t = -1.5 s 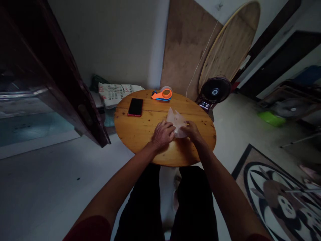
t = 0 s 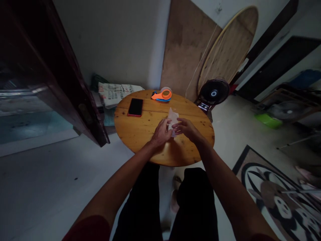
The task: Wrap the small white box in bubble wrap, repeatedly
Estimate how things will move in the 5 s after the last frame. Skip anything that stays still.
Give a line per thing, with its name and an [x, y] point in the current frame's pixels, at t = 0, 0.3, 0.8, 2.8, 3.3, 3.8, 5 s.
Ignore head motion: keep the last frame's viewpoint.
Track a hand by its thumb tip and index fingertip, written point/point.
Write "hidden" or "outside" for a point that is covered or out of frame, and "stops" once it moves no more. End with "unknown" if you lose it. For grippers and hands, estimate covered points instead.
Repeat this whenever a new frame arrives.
left hand: [169, 130]/[172, 122] [171, 127]/[170, 126] [171, 131]/[172, 130] [171, 133]/[173, 131] [172, 133]/[174, 132] [172, 133]/[174, 132] [169, 130]/[170, 128]
right hand: [176, 127]/[176, 120] [174, 128]/[171, 119] [176, 124]/[175, 118] [172, 117]/[177, 112] unknown

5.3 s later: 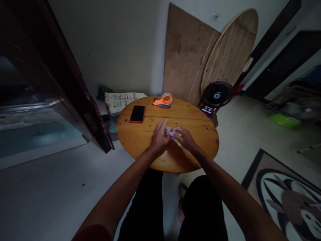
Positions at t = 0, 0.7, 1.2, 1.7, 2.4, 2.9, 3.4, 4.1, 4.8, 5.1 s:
bubble wrap sheet: [171, 133] [171, 135] [172, 136] stops
small white box: [170, 133] [171, 136] [172, 137] [173, 141] [171, 141] [171, 140] [171, 139] stops
left hand: [171, 134]/[168, 123] [168, 139]/[169, 134] stops
right hand: [172, 134]/[172, 134] [173, 139]/[171, 139] [175, 139]/[174, 139] [174, 140]/[173, 133] [172, 139]/[171, 136] [172, 137]/[169, 136] [169, 143]/[171, 131] [171, 142]/[170, 138] [172, 141]/[175, 132] [179, 137]/[181, 130]

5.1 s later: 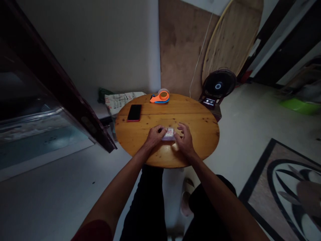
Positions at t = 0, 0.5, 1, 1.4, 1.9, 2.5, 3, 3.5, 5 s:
left hand: [167, 129]/[166, 132] [166, 129]/[166, 132] [164, 128]/[166, 133] [165, 130]/[168, 126] [164, 132]/[169, 131] [166, 128]/[160, 126] [166, 132]/[160, 126] [173, 129]/[165, 122] [173, 128]/[168, 122]
right hand: [175, 133]/[177, 125] [171, 126]/[169, 127] [170, 136]/[168, 132] [170, 136]/[168, 132] [169, 137]/[169, 132] [169, 137]/[169, 133] [168, 139]/[172, 124] [172, 135]/[173, 125] [176, 134]/[173, 127]

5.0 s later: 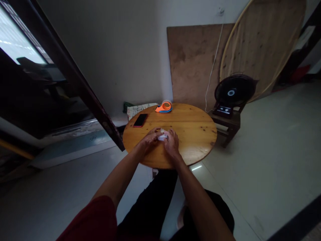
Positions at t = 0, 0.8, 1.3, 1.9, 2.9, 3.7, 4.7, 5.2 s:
right hand: [166, 139]/[164, 133] [166, 139]/[170, 127] [167, 139]/[164, 133] [165, 138]/[165, 132] [167, 137]/[168, 132] [171, 129]/[171, 128] [164, 133]/[165, 132] [168, 127]/[168, 129]

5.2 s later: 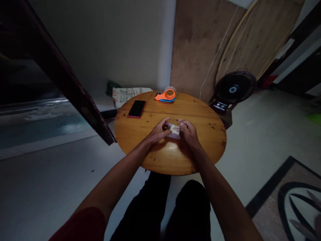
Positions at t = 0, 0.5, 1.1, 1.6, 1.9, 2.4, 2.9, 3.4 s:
small white box: [175, 131] [174, 131] [175, 131] [177, 133] [177, 132] [177, 132] [176, 133] [174, 138]
left hand: [171, 132]/[171, 118] [171, 132]/[171, 118] [172, 134]/[172, 119] [172, 136]/[174, 119] [173, 137]/[175, 121] [172, 138]/[176, 128] [172, 132]/[173, 124] [172, 132]/[173, 131]
right hand: [182, 123]/[178, 124] [177, 126]/[176, 127] [179, 125]/[177, 127] [187, 121]/[184, 125] [181, 124]/[181, 124] [189, 120]/[186, 124] [186, 123]/[187, 117] [183, 125]/[183, 121]

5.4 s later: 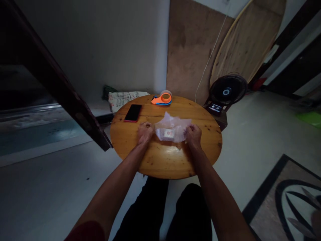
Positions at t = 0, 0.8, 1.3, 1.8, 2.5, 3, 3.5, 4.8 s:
bubble wrap sheet: [172, 130] [170, 129] [173, 126] [171, 129] [170, 128] [170, 130] [166, 141] [168, 139]
left hand: [153, 125]/[152, 127] [161, 131]/[165, 125] [166, 130]/[169, 130] [166, 129]/[166, 122] [161, 127]/[155, 116] [155, 125]/[158, 121] [159, 146]/[156, 149] [167, 135]/[170, 123]
right hand: [188, 128]/[187, 126] [179, 130]/[175, 126] [180, 129]/[179, 121] [181, 127]/[179, 124] [180, 128]/[180, 126] [182, 136]/[180, 137] [186, 164]/[178, 163] [175, 133]/[174, 126]

